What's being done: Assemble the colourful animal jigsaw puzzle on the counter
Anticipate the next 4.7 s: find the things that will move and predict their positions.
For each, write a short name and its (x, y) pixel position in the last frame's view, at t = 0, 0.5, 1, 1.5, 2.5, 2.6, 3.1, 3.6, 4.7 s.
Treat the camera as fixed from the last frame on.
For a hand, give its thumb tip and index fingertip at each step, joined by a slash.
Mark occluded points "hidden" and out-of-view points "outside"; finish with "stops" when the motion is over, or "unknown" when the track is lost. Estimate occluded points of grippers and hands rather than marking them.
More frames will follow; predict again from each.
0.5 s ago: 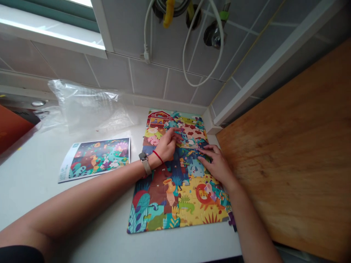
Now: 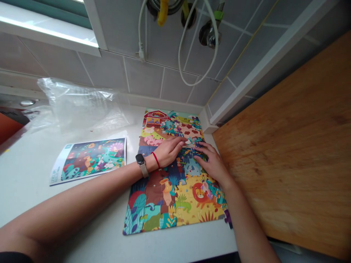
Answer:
left hand: (184, 142)/(188, 142) (189, 151)/(191, 146) (188, 152)/(191, 148) (186, 148)/(188, 148) (187, 149)/(187, 148) (187, 149)/(187, 148) (189, 150)/(189, 149) (189, 154)/(192, 149) (187, 155)/(189, 156)
right hand: (195, 156)/(193, 148) (195, 157)/(192, 149) (200, 152)/(195, 146) (198, 154)/(193, 148) (197, 156)/(195, 147) (199, 154)/(196, 146) (200, 152)/(200, 146) (197, 154)/(198, 148) (200, 148)/(198, 147)

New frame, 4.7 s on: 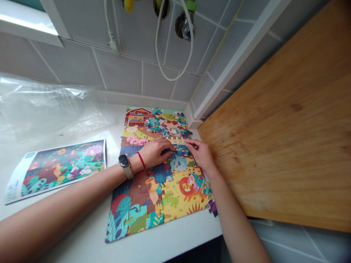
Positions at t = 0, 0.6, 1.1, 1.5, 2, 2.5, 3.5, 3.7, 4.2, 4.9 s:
left hand: (172, 151)/(174, 152) (172, 153)/(175, 153) (171, 153)/(175, 153) (173, 154)/(177, 150) (165, 148)/(174, 145) (170, 151)/(174, 151) stops
right hand: (185, 143)/(183, 142) (180, 154)/(177, 148) (181, 153)/(178, 147) (181, 153)/(178, 148) (198, 144)/(188, 144) (194, 145)/(186, 145) (189, 151)/(181, 151) (197, 141)/(192, 138) (231, 138)/(205, 141) (216, 141)/(208, 146)

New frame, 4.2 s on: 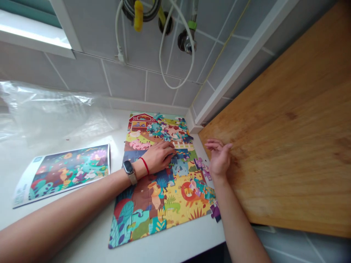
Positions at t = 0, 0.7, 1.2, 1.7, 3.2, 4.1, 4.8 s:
dark blue corner jigsaw piece: (188, 139) (188, 139) (188, 139) (188, 139) (188, 139) (194, 146) (193, 150)
left hand: (171, 155)/(176, 155) (171, 155)/(175, 155) (167, 139)/(170, 134) (154, 142)/(154, 129) (164, 145)/(165, 135) (164, 143)/(163, 139) (172, 157)/(174, 158)
right hand: (231, 144)/(206, 146) (216, 147)/(208, 151) (215, 144)/(206, 153) (211, 140)/(201, 154) (182, 152)/(183, 143) (192, 145)/(191, 138) (191, 147)/(191, 148)

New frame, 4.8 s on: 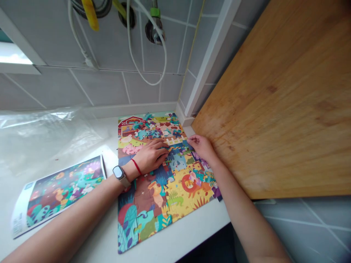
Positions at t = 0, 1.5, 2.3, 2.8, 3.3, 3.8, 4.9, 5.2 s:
left hand: (167, 154)/(170, 154) (167, 154)/(169, 155) (165, 152)/(168, 154) (142, 120)/(154, 134) (86, 155)/(109, 152) (98, 167)/(109, 164) (141, 227)/(150, 219) (133, 241)/(140, 233)
right hand: (185, 140)/(186, 141) (186, 145)/(184, 142) (194, 137)/(189, 136) (191, 138)/(189, 138) (190, 139)/(188, 141) (192, 137)/(190, 143) (186, 141)/(181, 141) (187, 140)/(184, 140)

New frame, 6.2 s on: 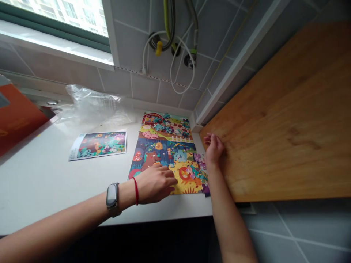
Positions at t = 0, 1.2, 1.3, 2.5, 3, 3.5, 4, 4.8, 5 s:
pink-purple jigsaw piece: (198, 157) (198, 157) (188, 161) (186, 150) (187, 151) (186, 151) (186, 151) (187, 152) (187, 149)
left hand: (174, 189)/(174, 186) (180, 156)/(182, 158) (179, 153)/(180, 155) (179, 160)/(182, 159) (179, 160)/(181, 159) (179, 159)/(181, 160) (179, 161)/(183, 158) (178, 162)/(184, 158) (178, 159)/(185, 155)
right hand: (213, 134)/(207, 134) (193, 142)/(192, 145) (188, 156)/(189, 154) (185, 153)/(188, 150) (189, 148)/(189, 148) (196, 144)/(191, 140) (198, 143)/(193, 140) (185, 150)/(190, 149) (186, 146)/(188, 144)

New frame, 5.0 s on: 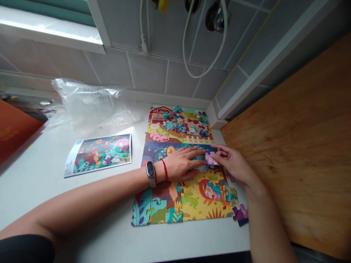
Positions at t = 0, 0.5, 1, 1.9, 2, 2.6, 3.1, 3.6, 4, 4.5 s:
pink-purple jigsaw piece: (211, 159) (210, 150) (210, 151) (211, 153) (211, 153) (211, 151) (202, 159) (216, 160) stops
left hand: (198, 171)/(207, 165) (195, 157)/(202, 156) (195, 158)/(207, 154) (194, 158)/(208, 152) (194, 158)/(208, 152) (195, 160)/(209, 152) (195, 156)/(205, 151) (194, 159)/(204, 158) stops
right hand: (209, 155)/(209, 149) (211, 150)/(217, 151) (214, 150)/(217, 152) (217, 147)/(216, 152) (217, 147)/(217, 152) (216, 149)/(218, 147) (207, 156)/(204, 148) (219, 159)/(216, 155) (217, 160)/(218, 155) (211, 159)/(217, 156)

